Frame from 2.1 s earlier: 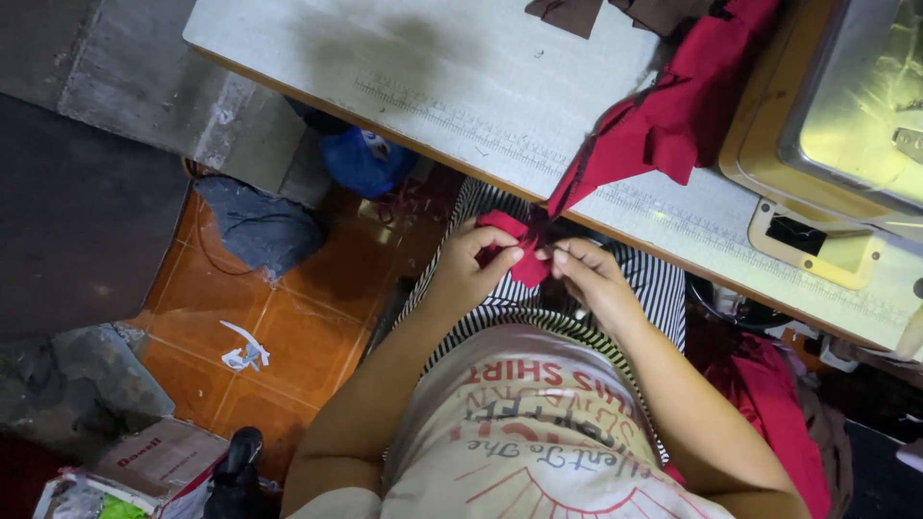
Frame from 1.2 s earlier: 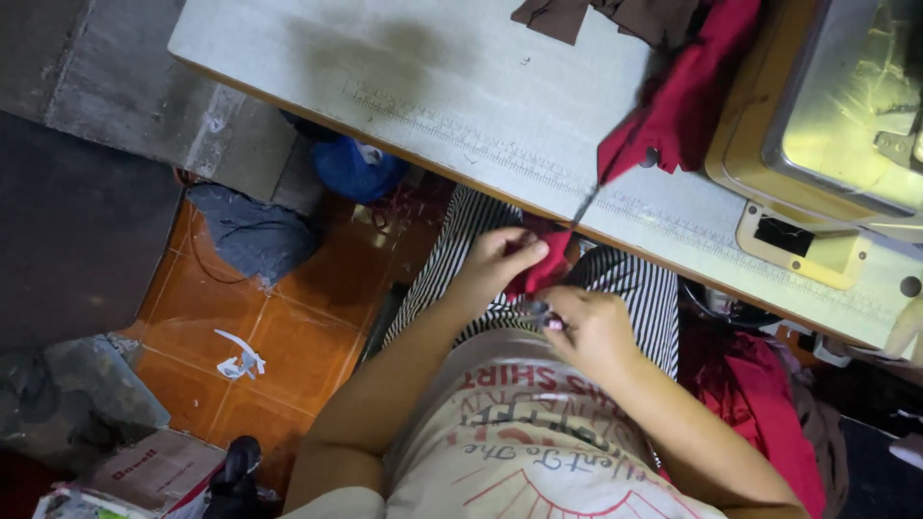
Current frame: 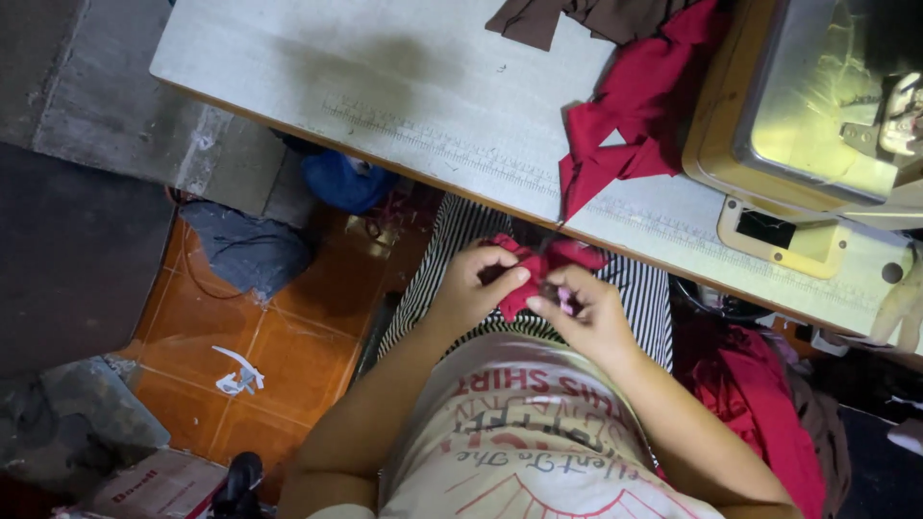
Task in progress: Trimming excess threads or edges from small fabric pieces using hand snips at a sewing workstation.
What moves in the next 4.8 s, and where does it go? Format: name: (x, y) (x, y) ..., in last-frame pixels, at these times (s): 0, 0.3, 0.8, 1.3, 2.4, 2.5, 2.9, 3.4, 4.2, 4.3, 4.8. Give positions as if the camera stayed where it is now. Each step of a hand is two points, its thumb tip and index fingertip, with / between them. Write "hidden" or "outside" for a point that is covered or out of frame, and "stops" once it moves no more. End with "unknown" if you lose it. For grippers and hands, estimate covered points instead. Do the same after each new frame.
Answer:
small thread snips: (560, 296) (546, 263) (563, 255) (555, 285) (540, 316) (550, 314) (566, 284) (580, 290) (539, 352) (562, 307) (561, 252)
chain of red fabric strips: (635, 112) (636, 114) (639, 102) (631, 132) (622, 153) (620, 158) (614, 165) (610, 170) (611, 124) (609, 123) (597, 126)
bunch of red fabric pieces: (518, 278) (511, 282) (508, 275) (515, 280) (496, 272) (498, 284) (485, 278) (493, 296) (536, 290) (532, 286) (499, 297)
left hand: (532, 280)/(523, 267) (522, 288)/(513, 276) (510, 259)/(525, 259) (534, 280)/(527, 266) (522, 291)/(517, 282) (529, 295)/(520, 286) (522, 311)/(512, 309) (500, 309)/(498, 297) (550, 288)/(543, 275) (537, 285)/(529, 275) (500, 287)/(503, 263)
right hand: (538, 301)/(540, 292) (546, 252)/(548, 283) (572, 268)/(579, 252) (544, 300)/(553, 298) (541, 321)/(534, 291) (535, 307)/(532, 291) (566, 281)/(552, 298) (555, 294)/(559, 287) (532, 351)/(532, 333) (540, 324)/(540, 299) (545, 260)/(560, 249)

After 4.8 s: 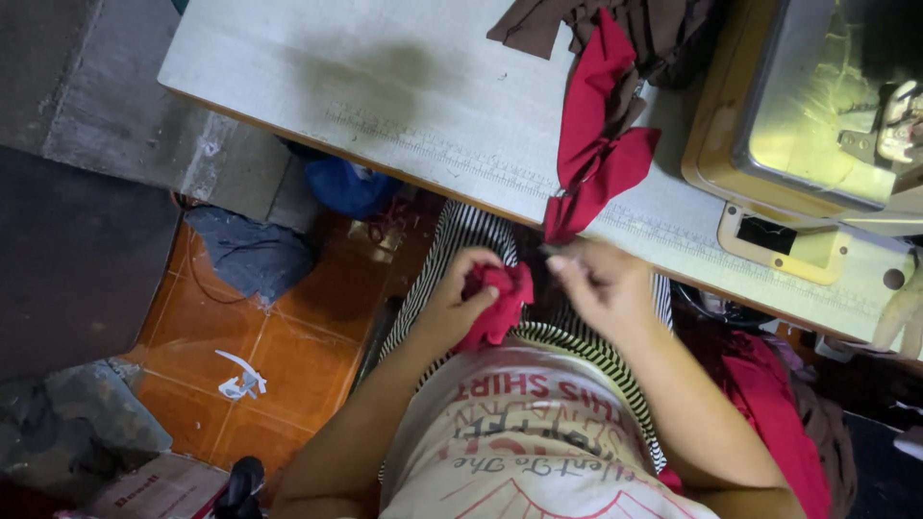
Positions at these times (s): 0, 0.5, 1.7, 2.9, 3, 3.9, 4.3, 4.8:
small thread snips: (560, 255) (552, 324) hidden hidden hidden hidden hidden (567, 278)
chain of red fabric strips: (594, 130) (585, 146) (608, 271) hidden hidden hidden hidden hidden
bunch of red fabric pieces: (499, 300) (525, 282) (481, 267) (644, 328) (698, 340) hidden hidden hidden
chain of brown fabric strips: (649, 40) (649, 40) (649, 40) (649, 40) (649, 40) (666, 15) (663, 38) (627, 75)
left hand: (499, 290)/(503, 266) (543, 279)/(543, 268) (484, 269)/(498, 267) (649, 335)/(649, 319) (716, 357)/(729, 321) (627, 233)/(595, 182) (602, 211)/(588, 214) (522, 272)/(531, 280)
right hand: (544, 263)/(559, 252) (551, 329)/(565, 324) (665, 299)/(647, 268) (601, 362)/(658, 299) (667, 364)/(701, 314) unknown

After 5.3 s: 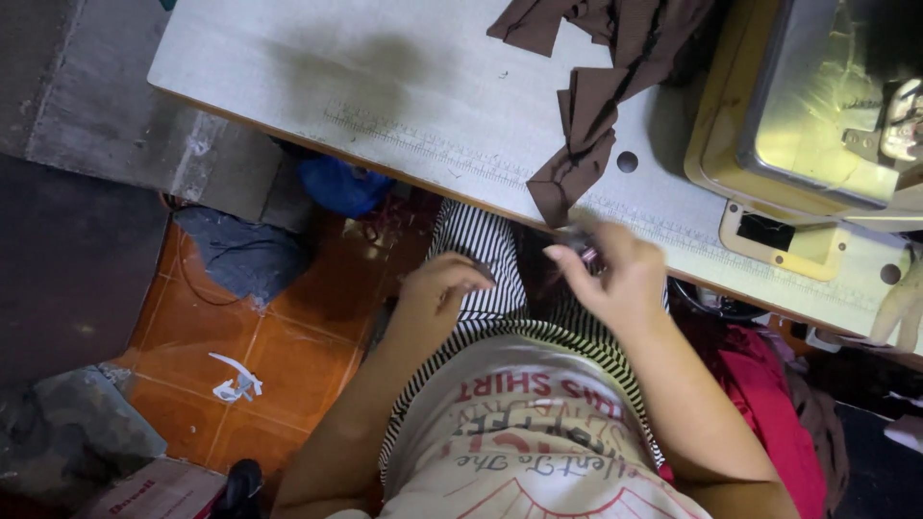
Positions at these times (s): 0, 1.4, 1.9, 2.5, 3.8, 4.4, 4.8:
small thread snips: (581, 247) (538, 296) (535, 295) (560, 272) (559, 298) (616, 283) (582, 323)
chain of brown fabric strips: (603, 87) (595, 95) (594, 87) (599, 98) (597, 157) (619, 162) (638, 163)
bunch of brown fabric pieces: (480, 274) (474, 292) (466, 295) (509, 273) (518, 299) (483, 295) (520, 313)
left hand: (471, 279)/(491, 286) (475, 292)/(483, 289) (446, 280)/(452, 282) (528, 273)/(519, 267) (527, 316)/(517, 303) (488, 299)/(478, 285) (540, 321)/(536, 305)
right hand: (544, 251)/(566, 220) (531, 286)/(520, 308) (525, 279)/(518, 300) (561, 262)/(553, 288) (565, 295)/(558, 311) (608, 285)/(605, 262) (546, 324)/(552, 311)

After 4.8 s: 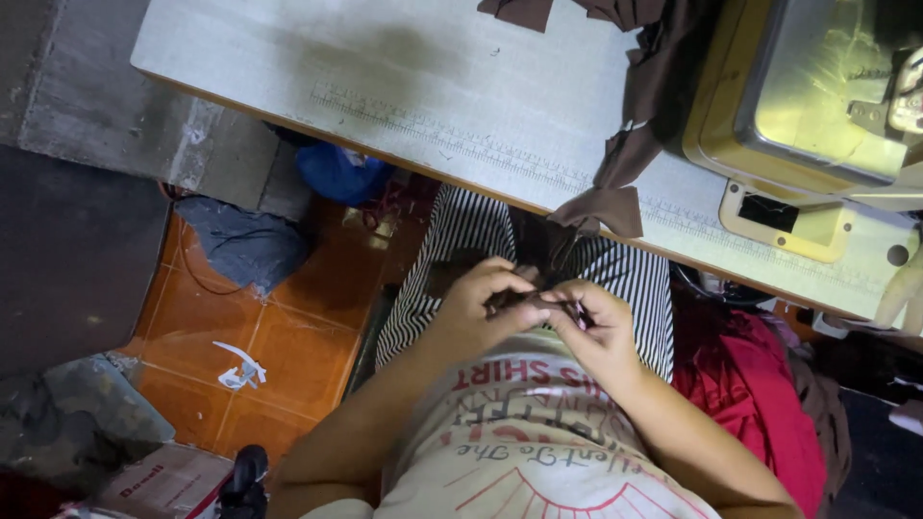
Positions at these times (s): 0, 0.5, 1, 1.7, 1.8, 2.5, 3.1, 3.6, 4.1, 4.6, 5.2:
small thread snips: (575, 310) (548, 289) (581, 340) (534, 386) (560, 310) (584, 253) (562, 267) (596, 209) (556, 324) (542, 249) (575, 281)
chain of brown fabric strips: (630, 144) (634, 145) (646, 115) (636, 123) (627, 123) (622, 104) (615, 90) (608, 91) (598, 79) (592, 77) (593, 67)
bunch of brown fabric pieces: (512, 300) (522, 296) (499, 278) (527, 275) (514, 273) (521, 268) (519, 277) (516, 274) (519, 262) (513, 273) (519, 267)
left hand: (532, 308)/(529, 292) (527, 310)/(516, 297) (506, 256)/(519, 262) (546, 281)/(546, 275) (533, 283)/(526, 270) (509, 258)/(521, 267) (529, 281)/(518, 271) (505, 266)/(518, 275) (548, 271)/(543, 258) (516, 285)/(511, 278) (517, 248)/(538, 244)
right hand: (540, 312)/(546, 298) (551, 287)/(538, 299) (578, 332)/(577, 324) (527, 373)/(532, 365) (544, 327)/(559, 322) (597, 268)/(610, 252) (562, 264)/(554, 279) (583, 244)/(611, 195) (540, 333)/(549, 317) (536, 242)/(529, 256) (579, 296)/(584, 277)

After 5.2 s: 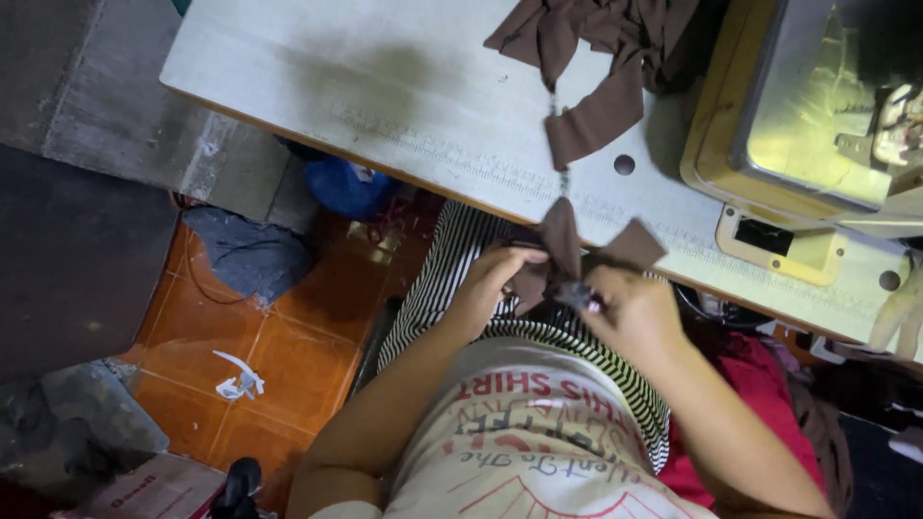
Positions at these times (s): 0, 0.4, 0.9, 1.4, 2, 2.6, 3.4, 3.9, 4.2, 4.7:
small thread snips: (578, 297) (565, 275) (585, 208) (562, 294) (536, 273) (558, 251) (600, 314) (553, 277) (530, 265) (652, 274)
chain of brown fabric strips: (598, 94) (586, 103) (583, 94) (556, 92) (545, 104) (545, 104) (563, 91) (555, 103) (561, 104) (607, 85)
bunch of brown fabric pieces: (525, 283) (521, 291) (512, 297) (518, 295) (492, 305) (488, 306) (528, 306) (518, 301) stops
left hand: (523, 264)/(544, 260) (531, 289)/(517, 280) (506, 283)/(518, 276) (534, 280)/(525, 273) (494, 300)/(489, 294) (473, 290)/(476, 282) (530, 301)/(540, 297) (539, 309)/(520, 312) (509, 302)/(507, 289) (508, 288)/(520, 281)
right hand: (582, 312)/(588, 293) (565, 269)/(560, 288) (538, 252)/(588, 178) (541, 303)/(545, 295) (532, 270)/(530, 290) (529, 264)/(538, 234) (591, 313)/(590, 311) (551, 270)/(549, 291) (526, 269)/(534, 270) (625, 272)/(648, 281)

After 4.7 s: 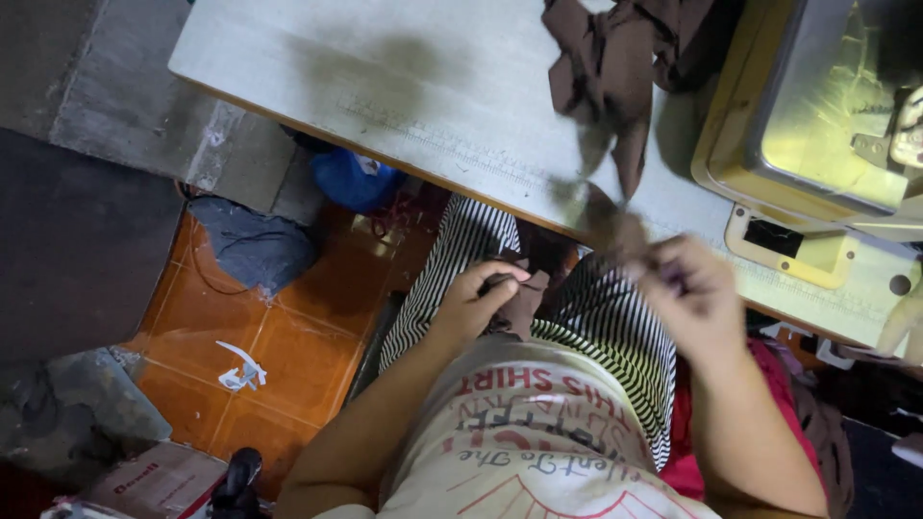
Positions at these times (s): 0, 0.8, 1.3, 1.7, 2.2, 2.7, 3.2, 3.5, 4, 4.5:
small thread snips: (660, 272) (534, 274) (563, 320) (545, 270) (572, 237) (569, 296) (579, 251) (571, 293) (548, 268) (612, 356)
chain of brown fabric strips: (620, 79) (601, 105) (593, 86) (593, 106) (592, 115) (594, 100) (594, 101) (599, 68) (611, 104) (640, 77)
bunch of brown fabric pieces: (519, 298) (521, 314) (519, 300) (516, 304) (512, 297) (524, 303) (511, 306) (526, 298) (519, 298) (583, 343)
left hand: (514, 284)/(526, 277) (523, 308)/(514, 291) (518, 270)/(532, 277) (527, 306)/(522, 290) (500, 281)/(518, 281) (534, 296)/(527, 281) (502, 295)/(507, 272) (516, 275)/(532, 273) (533, 298)/(518, 284) (588, 349)/(591, 338)
right hand: (633, 269)/(656, 280) (536, 270)/(538, 287) (551, 333)/(548, 311) (549, 262)/(538, 274) (566, 252)/(583, 209) (548, 311)/(550, 292) (551, 261)/(569, 242) (573, 301)/(577, 288) (550, 264)/(542, 278) (573, 396)/(598, 305)

